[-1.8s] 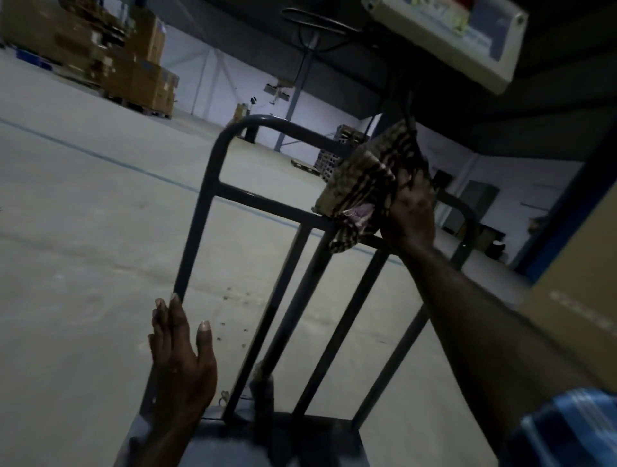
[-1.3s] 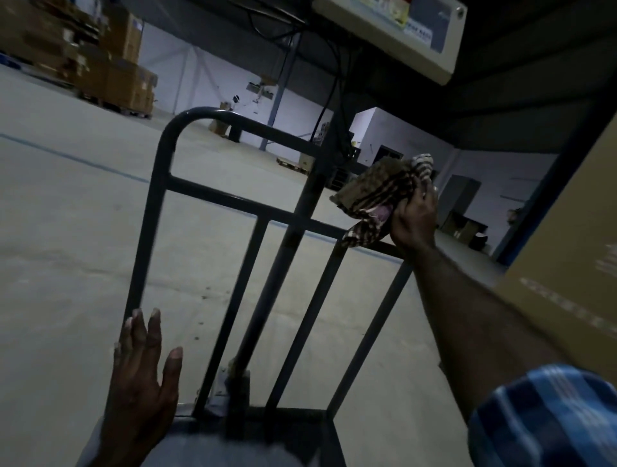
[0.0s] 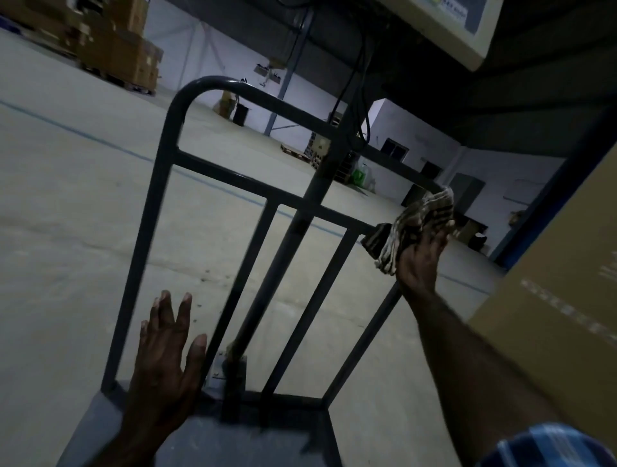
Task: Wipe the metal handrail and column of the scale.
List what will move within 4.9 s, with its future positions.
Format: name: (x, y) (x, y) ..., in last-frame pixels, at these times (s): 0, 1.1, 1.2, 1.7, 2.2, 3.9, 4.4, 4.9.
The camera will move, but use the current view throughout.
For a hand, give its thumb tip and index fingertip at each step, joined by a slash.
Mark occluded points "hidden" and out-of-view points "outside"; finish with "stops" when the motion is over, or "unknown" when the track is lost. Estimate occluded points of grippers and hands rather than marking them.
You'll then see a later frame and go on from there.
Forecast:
purple and white checkered cloth: (410, 229) (193, 166) (211, 164) (387, 257) (330, 249) (318, 274) (290, 246) (256, 211)
left hand: (203, 334)/(188, 293) (172, 332)/(154, 290) (172, 333)/(155, 292) (187, 338)/(171, 296) (171, 364)/(157, 319) outside/(147, 411) unknown
right hand: (410, 236)/(435, 213) (173, 213)/(179, 152) (197, 224)/(202, 161) (388, 265)/(400, 239) (332, 284)/(324, 249) (329, 299)/(311, 281) unknown

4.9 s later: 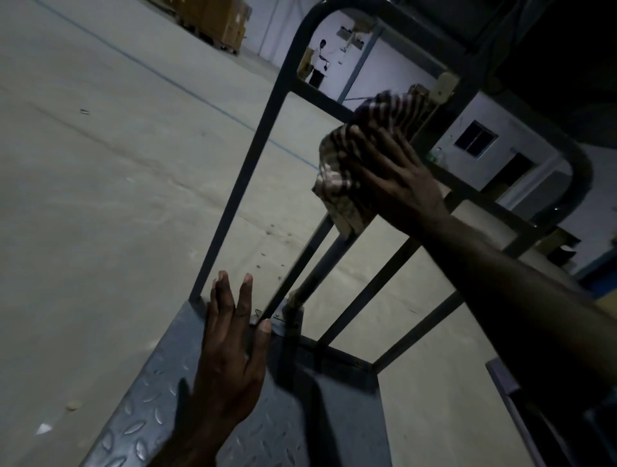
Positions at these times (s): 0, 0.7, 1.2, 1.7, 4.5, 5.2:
purple and white checkered cloth: (359, 154) (275, 288) (269, 295) (350, 178) (390, 355) (343, 385)
left hand: (264, 320)/(243, 273) (221, 344)/(206, 300) (221, 353)/(207, 309) (273, 346)/(261, 300) outside/(249, 411) (273, 439)/(270, 384)
right hand: (361, 188)/(348, 149) (280, 315)/(275, 305) (266, 329)/(264, 314) (348, 211)/(339, 194) (380, 370)/(376, 349) (331, 385)/(333, 373)

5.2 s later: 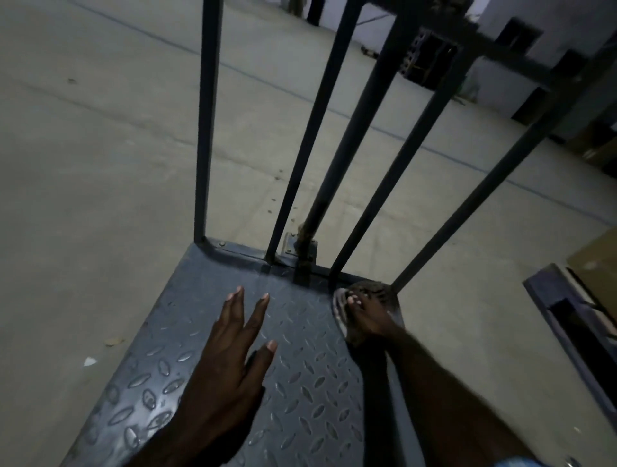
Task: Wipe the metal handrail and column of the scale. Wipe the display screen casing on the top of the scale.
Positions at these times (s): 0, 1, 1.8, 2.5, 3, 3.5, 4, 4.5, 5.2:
purple and white checkered cloth: (359, 303) hidden outside outside outside outside outside outside outside

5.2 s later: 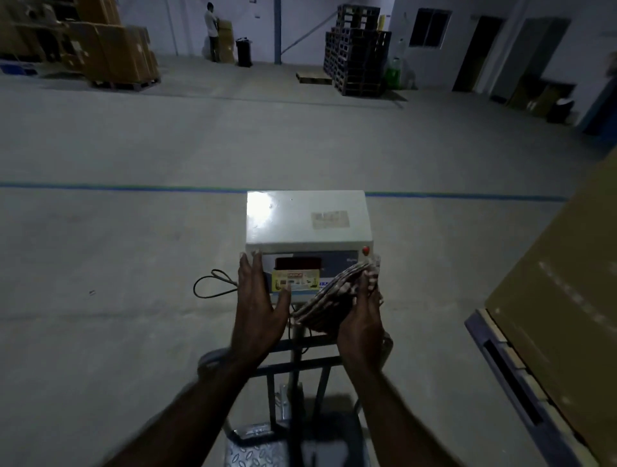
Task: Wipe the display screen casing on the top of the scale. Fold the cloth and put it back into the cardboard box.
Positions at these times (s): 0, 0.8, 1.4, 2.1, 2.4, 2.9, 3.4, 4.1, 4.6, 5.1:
purple and white checkered cloth: (339, 297) (379, 435) outside outside outside outside outside outside outside outside
left hand: (285, 286)/(255, 251) (365, 420)/(366, 407) outside outside outside outside outside outside outside outside
right hand: (353, 316)/(366, 274) (401, 445)/(395, 399) outside outside outside outside outside outside outside outside

